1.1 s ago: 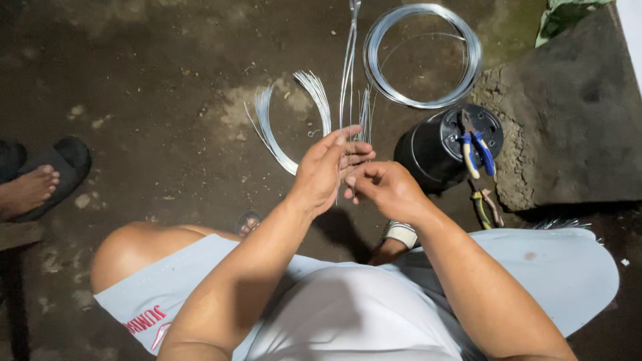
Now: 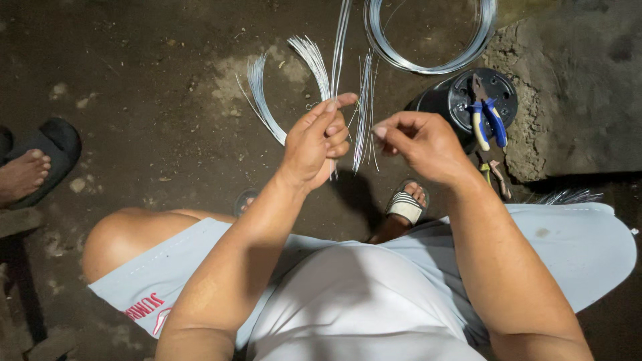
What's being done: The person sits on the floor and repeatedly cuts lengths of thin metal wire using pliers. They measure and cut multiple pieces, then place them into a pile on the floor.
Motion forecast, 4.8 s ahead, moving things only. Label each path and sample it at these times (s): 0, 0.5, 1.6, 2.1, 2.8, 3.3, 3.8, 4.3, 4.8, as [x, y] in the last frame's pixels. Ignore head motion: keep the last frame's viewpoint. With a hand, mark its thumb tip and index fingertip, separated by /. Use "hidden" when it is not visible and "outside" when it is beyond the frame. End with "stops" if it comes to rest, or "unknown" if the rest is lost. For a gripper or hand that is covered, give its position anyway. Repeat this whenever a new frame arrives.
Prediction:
thin wire strands with a looped end: [336, 72] [429, 100] [381, 119] [386, 122] [374, 115] [372, 118] [395, 149] [382, 135] [391, 156]
left hand: [333, 107]/[354, 101] [369, 150]/[382, 164] [375, 134]/[379, 117] [378, 132]/[380, 122] [369, 118]/[369, 117] [367, 118]/[367, 116] [385, 152]/[388, 147] [375, 132]/[379, 128] [382, 159]/[385, 156]
right hand: [380, 130]/[376, 133] [511, 48]/[491, 34] [389, 114]/[390, 126] [420, 104]/[409, 104] [404, 114]/[394, 118] [380, 140]/[379, 124] [406, 134]/[405, 129] [389, 153]/[386, 156] [404, 147]/[404, 145]

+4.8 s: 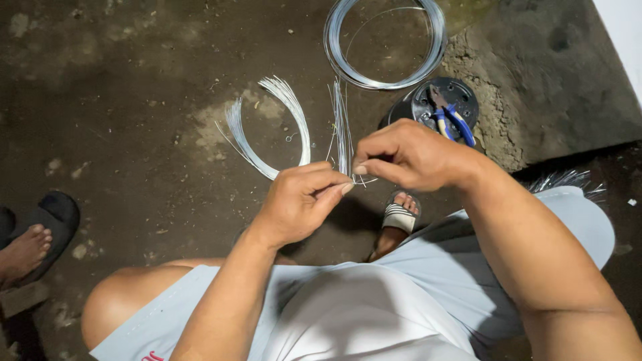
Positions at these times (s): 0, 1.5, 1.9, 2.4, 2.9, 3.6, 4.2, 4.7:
thin wire strands with a looped end: [354, 183] [352, 186] [348, 187] [346, 177] [339, 170] [350, 184] [338, 175] [341, 180]
left hand: [345, 188]/[347, 184] [340, 195]/[345, 190] [340, 190]/[340, 195] [340, 182]/[340, 183] [332, 172]/[332, 167] [342, 192]/[343, 187] [331, 180]/[332, 178] [334, 188]/[332, 183]
right hand: [365, 172]/[366, 170] [365, 173]/[362, 171] [356, 176]/[355, 180] [356, 175]/[353, 181] [351, 178]/[347, 186] [362, 185]/[366, 178] [363, 174]/[355, 156] [352, 186]/[349, 174]

